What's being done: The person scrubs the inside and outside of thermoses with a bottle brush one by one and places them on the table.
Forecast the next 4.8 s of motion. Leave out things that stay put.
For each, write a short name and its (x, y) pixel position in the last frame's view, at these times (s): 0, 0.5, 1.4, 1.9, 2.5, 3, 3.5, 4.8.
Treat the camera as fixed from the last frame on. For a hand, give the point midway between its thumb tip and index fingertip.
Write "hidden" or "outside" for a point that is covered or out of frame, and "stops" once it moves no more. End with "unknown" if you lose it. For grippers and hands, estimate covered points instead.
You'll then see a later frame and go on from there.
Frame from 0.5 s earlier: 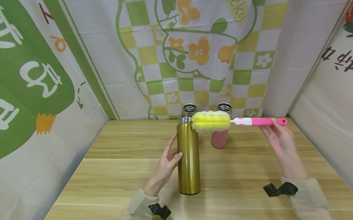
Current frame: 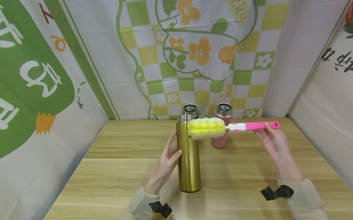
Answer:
gold thermos: (189, 155) (186, 149) (184, 146) (186, 150) (188, 156) (189, 158) (188, 155) (182, 153)
yellow sponge bottle brush with pink handle: (233, 127) (230, 138) (229, 158) (230, 151) (234, 126) (235, 116) (233, 128) (239, 149)
left hand: (173, 140) (171, 136) (168, 134) (172, 138) (174, 142) (175, 143) (174, 141) (172, 140)
right hand: (258, 124) (255, 130) (250, 138) (249, 131) (257, 114) (259, 109) (255, 117) (259, 131)

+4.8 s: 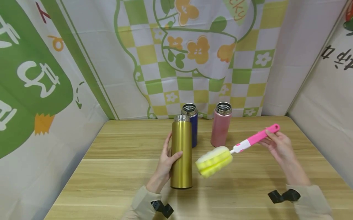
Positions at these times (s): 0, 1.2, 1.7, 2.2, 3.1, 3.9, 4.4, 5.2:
yellow sponge bottle brush with pink handle: (238, 149) (239, 134) (232, 116) (229, 129) (224, 151) (225, 145) (228, 130) (228, 125)
right hand: (258, 130) (264, 123) (257, 111) unknown

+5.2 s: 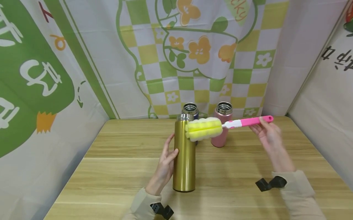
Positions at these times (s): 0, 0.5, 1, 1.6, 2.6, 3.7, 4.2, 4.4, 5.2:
gold thermos: (184, 154) (183, 151) (182, 150) (182, 151) (184, 154) (183, 150) (180, 147) (180, 147) (183, 150)
yellow sponge bottle brush with pink handle: (229, 125) (225, 143) (225, 153) (239, 147) (234, 128) (223, 138) (223, 152) (223, 156) (223, 139)
left hand: (171, 141) (170, 138) (169, 137) (169, 139) (171, 141) (168, 138) (166, 136) (166, 135) (170, 138)
right hand: (252, 118) (246, 126) (245, 130) (259, 131) (258, 120) (245, 127) (243, 135) (241, 136) (244, 125)

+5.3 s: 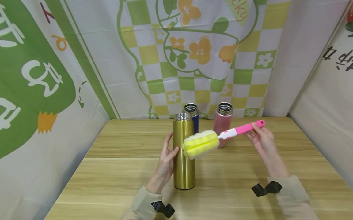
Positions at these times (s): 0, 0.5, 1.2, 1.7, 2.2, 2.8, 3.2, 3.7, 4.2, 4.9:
gold thermos: (184, 152) (185, 154) (185, 158) (184, 154) (179, 147) (172, 140) (170, 138) (168, 137) (168, 136) (165, 138)
yellow sponge bottle brush with pink handle: (224, 136) (226, 126) (232, 119) (225, 140) (229, 151) (232, 154) (230, 151) (229, 147) (222, 151) (230, 150)
left hand: (171, 139) (172, 140) (174, 143) (172, 140) (166, 135) (156, 131) (153, 130) (151, 129) (151, 129) (151, 133)
right hand: (246, 124) (250, 118) (256, 106) (243, 115) (246, 123) (250, 129) (249, 129) (248, 128) (240, 130) (251, 133)

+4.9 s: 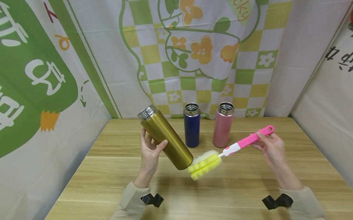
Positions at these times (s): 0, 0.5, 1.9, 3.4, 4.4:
gold thermos: (166, 137) (155, 134) (142, 133) stops
yellow sponge bottle brush with pink handle: (231, 150) (250, 149) hidden (263, 149) (259, 136)
left hand: (153, 132) (148, 130) (136, 129) (138, 131) (181, 121)
right hand: (252, 133) (273, 137) unknown

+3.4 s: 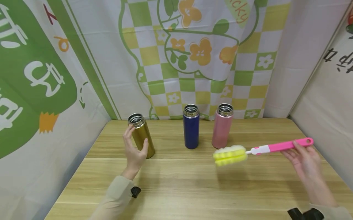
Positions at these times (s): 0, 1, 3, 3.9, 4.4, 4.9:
yellow sponge bottle brush with pink handle: (263, 150) (258, 137) hidden (241, 94) (224, 93) (216, 101)
blue thermos: (191, 126) (191, 126) (200, 155) (200, 161) stops
left hand: (137, 132) (180, 122) (195, 149) (195, 155) stops
right hand: (286, 142) (281, 126) unknown

